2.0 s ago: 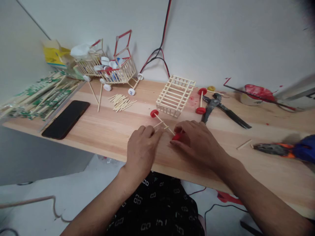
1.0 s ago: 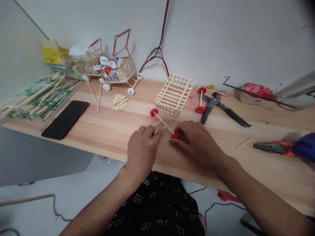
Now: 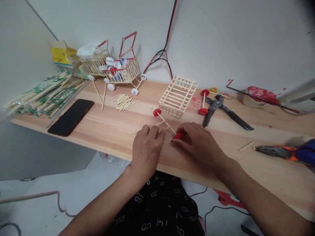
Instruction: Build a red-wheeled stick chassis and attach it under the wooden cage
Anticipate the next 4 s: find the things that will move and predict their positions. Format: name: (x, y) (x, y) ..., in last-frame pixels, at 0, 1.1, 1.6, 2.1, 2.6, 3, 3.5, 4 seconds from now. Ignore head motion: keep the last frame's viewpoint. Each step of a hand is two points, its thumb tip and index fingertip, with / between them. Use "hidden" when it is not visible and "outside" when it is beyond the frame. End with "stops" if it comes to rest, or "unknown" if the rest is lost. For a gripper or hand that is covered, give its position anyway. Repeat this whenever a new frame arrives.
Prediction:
right hand: (174, 139)/(179, 136) (185, 126)/(185, 132) (187, 123)/(186, 133) stops

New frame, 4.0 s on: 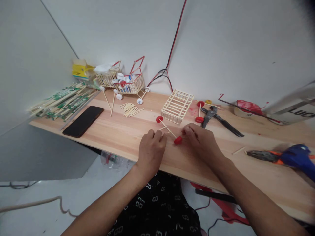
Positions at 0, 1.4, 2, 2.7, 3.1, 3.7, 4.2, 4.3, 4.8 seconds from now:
right hand: (186, 128)/(185, 136) (175, 143)/(179, 137) (175, 142)/(178, 140) stops

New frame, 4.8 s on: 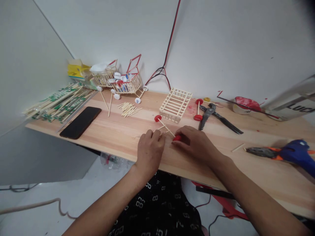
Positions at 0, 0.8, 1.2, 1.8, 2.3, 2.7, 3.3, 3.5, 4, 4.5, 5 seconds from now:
right hand: (175, 141)/(176, 139) (175, 141)/(177, 139) (174, 141)/(177, 139) (174, 142)/(177, 139) (174, 141)/(177, 139) (175, 141)/(176, 139) (175, 141)/(177, 139) (174, 142)/(177, 139) (174, 141)/(176, 139) (178, 134)/(187, 107) (183, 130)/(186, 129)

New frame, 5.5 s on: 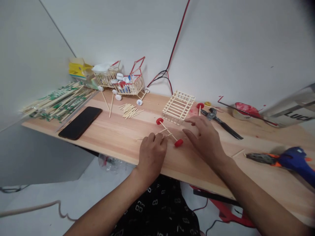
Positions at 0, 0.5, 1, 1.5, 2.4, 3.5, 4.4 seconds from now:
left hand: (163, 143)/(164, 143) (163, 144)/(164, 142) (163, 144)/(165, 140) (162, 143)/(165, 140) (166, 139)/(168, 139) (167, 139)/(169, 138) (168, 138)/(170, 137)
right hand: (185, 129)/(186, 122) (177, 118)/(176, 110) (174, 140)/(179, 127) (176, 145)/(174, 140) (177, 141)/(174, 138) (177, 141)/(175, 137) (179, 139)/(176, 132)

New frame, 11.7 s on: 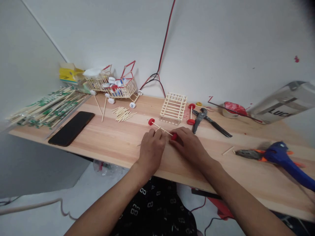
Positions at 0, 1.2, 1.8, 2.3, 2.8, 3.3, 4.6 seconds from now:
left hand: (161, 140)/(164, 138) (161, 140)/(163, 138) (148, 127)/(155, 127) (136, 142)/(144, 137) (156, 139)/(161, 131) (167, 147)/(164, 132) (168, 147)/(162, 131)

